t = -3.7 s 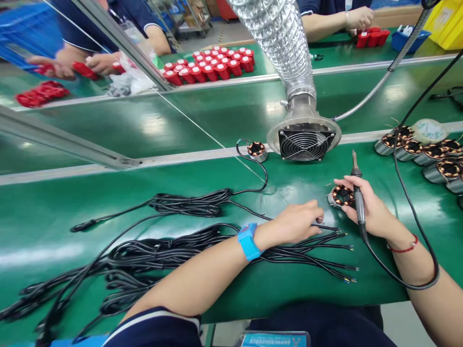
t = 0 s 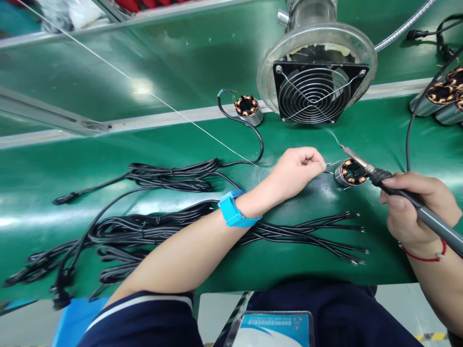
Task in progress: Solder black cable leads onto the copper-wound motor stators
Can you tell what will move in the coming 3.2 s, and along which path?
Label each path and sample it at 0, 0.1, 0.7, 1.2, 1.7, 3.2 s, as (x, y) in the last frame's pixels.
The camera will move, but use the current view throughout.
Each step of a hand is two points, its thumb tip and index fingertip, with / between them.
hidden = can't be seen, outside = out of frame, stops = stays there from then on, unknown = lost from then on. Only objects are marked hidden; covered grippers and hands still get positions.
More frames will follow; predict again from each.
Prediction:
soldering iron: (407, 200) (403, 200) (362, 181) (379, 180) (370, 178) (400, 230)
bundled black power cable: (176, 181) (175, 181) (160, 184) (157, 186) (165, 185) (176, 187)
left hand: (322, 168)/(322, 173) (322, 168)/(322, 173) (324, 169)/(325, 175) (331, 175)/(332, 183) (318, 174)/(320, 181) (320, 174)/(322, 181)
right hand: (379, 197)/(379, 184) (373, 196)/(380, 177) (342, 180)/(341, 151) (342, 179)/(365, 145) (340, 177)/(351, 145) (371, 219)/(381, 213)

